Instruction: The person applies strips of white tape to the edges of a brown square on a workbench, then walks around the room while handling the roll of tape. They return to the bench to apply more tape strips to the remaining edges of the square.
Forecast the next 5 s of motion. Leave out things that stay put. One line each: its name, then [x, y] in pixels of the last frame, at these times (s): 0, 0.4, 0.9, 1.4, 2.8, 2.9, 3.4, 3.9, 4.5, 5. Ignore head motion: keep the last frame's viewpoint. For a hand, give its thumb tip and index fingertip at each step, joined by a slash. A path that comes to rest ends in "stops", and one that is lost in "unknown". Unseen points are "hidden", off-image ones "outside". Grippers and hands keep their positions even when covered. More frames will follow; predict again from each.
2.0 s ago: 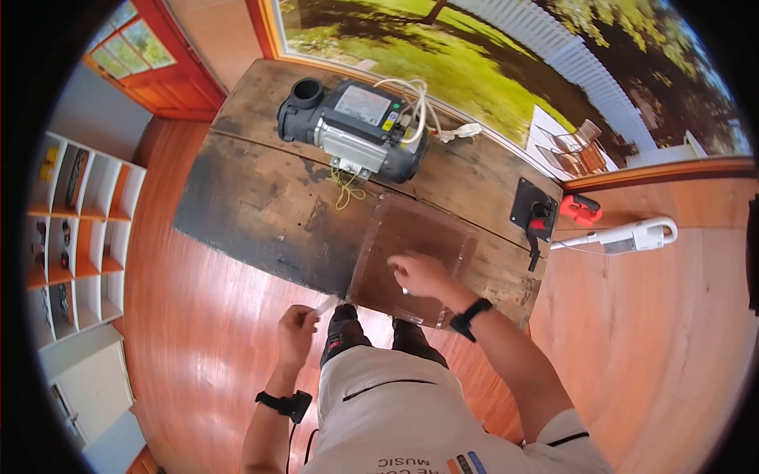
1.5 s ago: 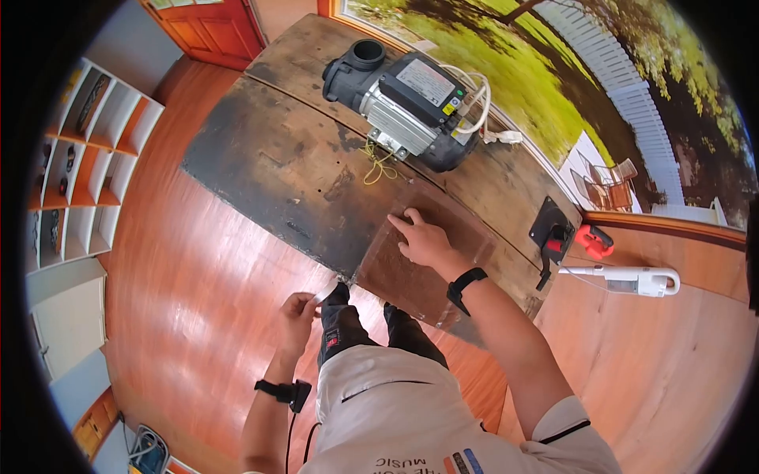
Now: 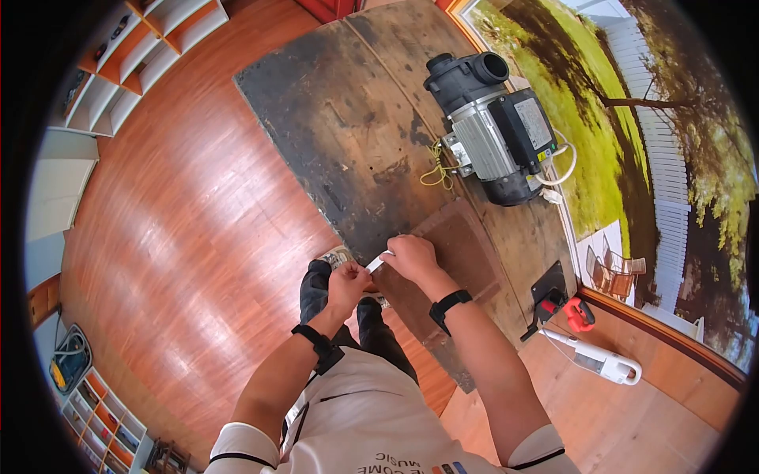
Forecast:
roll of white tape: hidden hidden hidden [402, 284] [402, 288] [413, 297] [447, 360] [465, 387] [465, 408] [465, 422]
left hand: [366, 271]/[365, 273] [364, 271]/[362, 273] [360, 270]/[356, 271] [364, 268]/[352, 270] [368, 271]/[372, 270] [366, 268]/[368, 266] [369, 271]/[386, 263] [432, 353]/[445, 340] [454, 392]/[452, 389] [452, 400]/[452, 399]
right hand: [383, 255]/[396, 254] [385, 253]/[396, 250] [383, 276]/[397, 277] [383, 260]/[394, 264] [404, 263]/[403, 250] [418, 272]/[420, 259] [461, 343]/[458, 336] [483, 377]/[482, 368] [468, 415]/[478, 407] [460, 425]/[462, 419]

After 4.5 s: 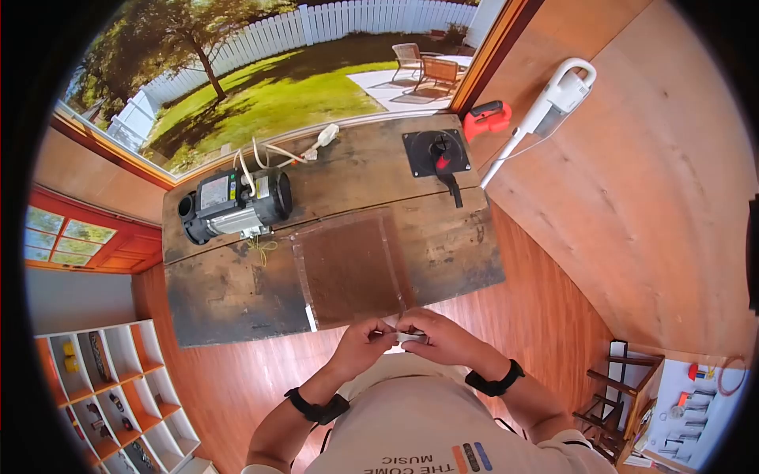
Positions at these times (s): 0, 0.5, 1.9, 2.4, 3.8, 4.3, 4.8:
roll of white tape: [410, 338] [455, 335] hidden hidden [425, 364] [441, 324] [408, 267]
strip of white tape: hidden [428, 337] hidden hidden [400, 371] [413, 340] [410, 299]
left hand: [392, 337]/[391, 336] [407, 339]/[405, 339] outside outside [379, 386]/[375, 386] [398, 356]/[397, 359] [417, 319]/[419, 322]
right hand: [407, 344]/[403, 331] [449, 342]/[449, 336] [705, 373]/[710, 367] [689, 371]/[692, 376] [415, 362]/[388, 327] [430, 324]/[430, 327] [404, 281]/[404, 277]

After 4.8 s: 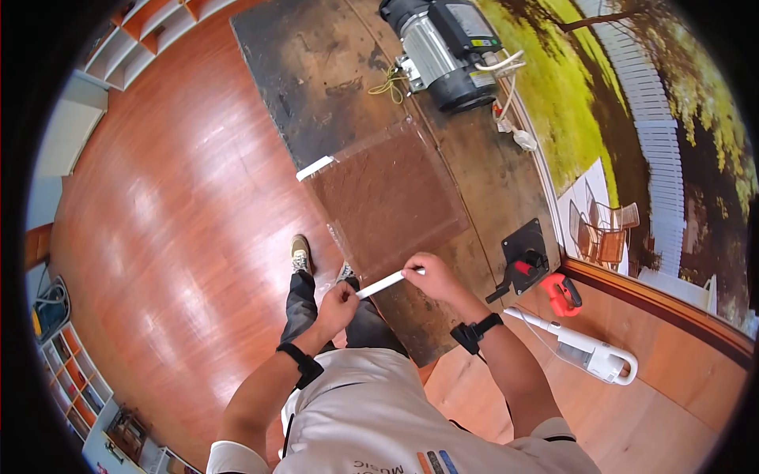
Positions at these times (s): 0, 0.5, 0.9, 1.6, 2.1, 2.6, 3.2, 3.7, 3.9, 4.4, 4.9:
left hand: [356, 298]/[354, 301] [357, 303]/[355, 305] [363, 304]/[360, 305] [359, 290]/[358, 294] [363, 288]/[359, 284] [378, 286]/[357, 281] [381, 287]/[358, 281] [381, 283]/[358, 276] [382, 287]/[358, 283] [380, 283]/[358, 281] [371, 295]/[367, 302]
right hand: [403, 272]/[406, 270] [410, 267]/[408, 256] [405, 296]/[405, 294] [397, 268]/[403, 265] [397, 267]/[409, 254] [400, 270]/[411, 258] [388, 277]/[399, 254] [389, 277]/[400, 255] [401, 272]/[410, 257] [403, 264]/[411, 259] [406, 282]/[413, 279]

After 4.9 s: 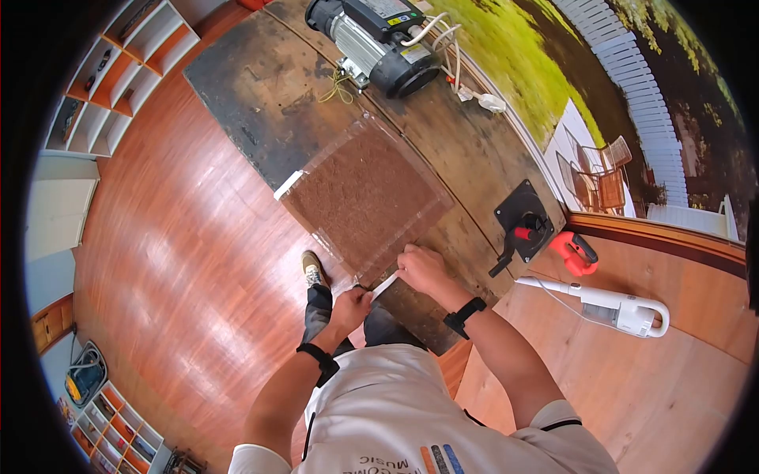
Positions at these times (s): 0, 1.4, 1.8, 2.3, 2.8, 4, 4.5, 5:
strip of white tape: [384, 284] [389, 269] [387, 270] [391, 266] [391, 269] [392, 267] [381, 281] [381, 281]
left hand: [370, 292]/[368, 301] [371, 291]/[383, 271] [369, 293]/[372, 280] [373, 288]/[375, 281] [372, 289]/[377, 282] [375, 287]/[382, 277] [282, 333]/[286, 324] [224, 432]/[213, 430]
right hand: [399, 273]/[406, 268] [396, 261]/[408, 251] [398, 261]/[410, 250] [417, 257]/[424, 251] [409, 255]/[408, 256] [406, 262]/[415, 259] [415, 324]/[411, 327] [217, 403]/[213, 390]

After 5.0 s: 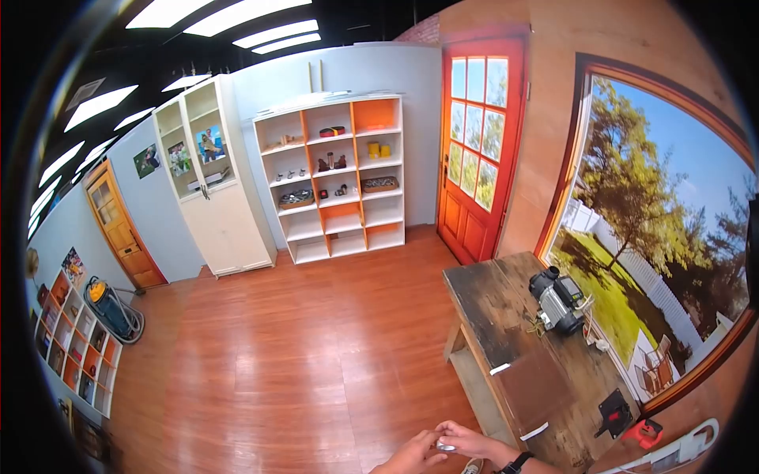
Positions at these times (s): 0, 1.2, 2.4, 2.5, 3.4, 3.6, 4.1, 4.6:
roll of white tape: [446, 446] [418, 426] [453, 460] [470, 451] [502, 445] [502, 445] [507, 444] [514, 442]
left hand: [443, 452]/[436, 446] [414, 432]/[412, 423] [447, 451]/[450, 445] [453, 439]/[455, 437] [483, 430]/[483, 432] [480, 425]/[480, 425] [471, 429]/[474, 430] [484, 432]/[483, 435]
right hand: [440, 438]/[434, 433] [472, 416]/[453, 407] [447, 459]/[442, 454] [459, 454]/[456, 450] [503, 422]/[491, 434] [503, 423]/[491, 435] [504, 430]/[498, 434] [507, 436]/[504, 440]

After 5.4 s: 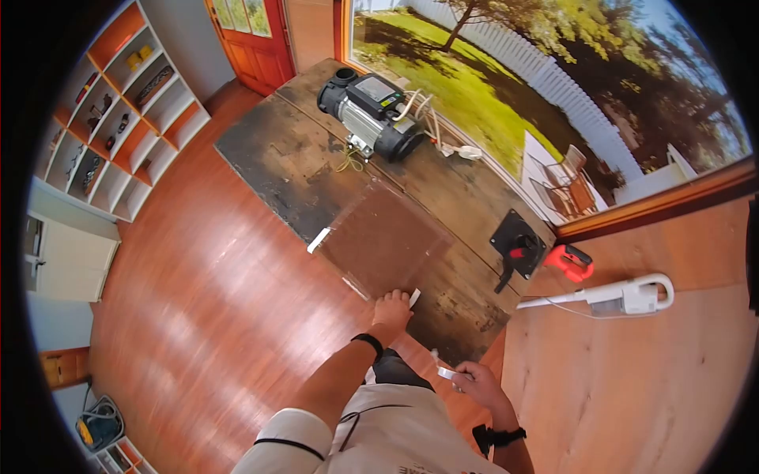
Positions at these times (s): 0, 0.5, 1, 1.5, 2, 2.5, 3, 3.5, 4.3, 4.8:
roll of white tape: [458, 379] [478, 351] [454, 347] [424, 331] [397, 309] [336, 267] [329, 273] stops
strip of white tape: [414, 297] [325, 253] [316, 243] [307, 244] [308, 243] [312, 244] [314, 246] [317, 244] [325, 233] [326, 234]
left hand: [411, 309]/[405, 301] [315, 264]/[323, 255] [318, 246]/[306, 249] [313, 249]/[311, 252] [307, 250]/[305, 249] [308, 252]/[309, 245] [305, 241]/[312, 239] [322, 236]/[330, 228] stops
right hand: [452, 376]/[452, 378] [471, 346]/[472, 347] [450, 339]/[451, 341] [421, 318]/[420, 323] [392, 298]/[394, 304] [330, 253]/[329, 260] [324, 264]/[327, 270] stops

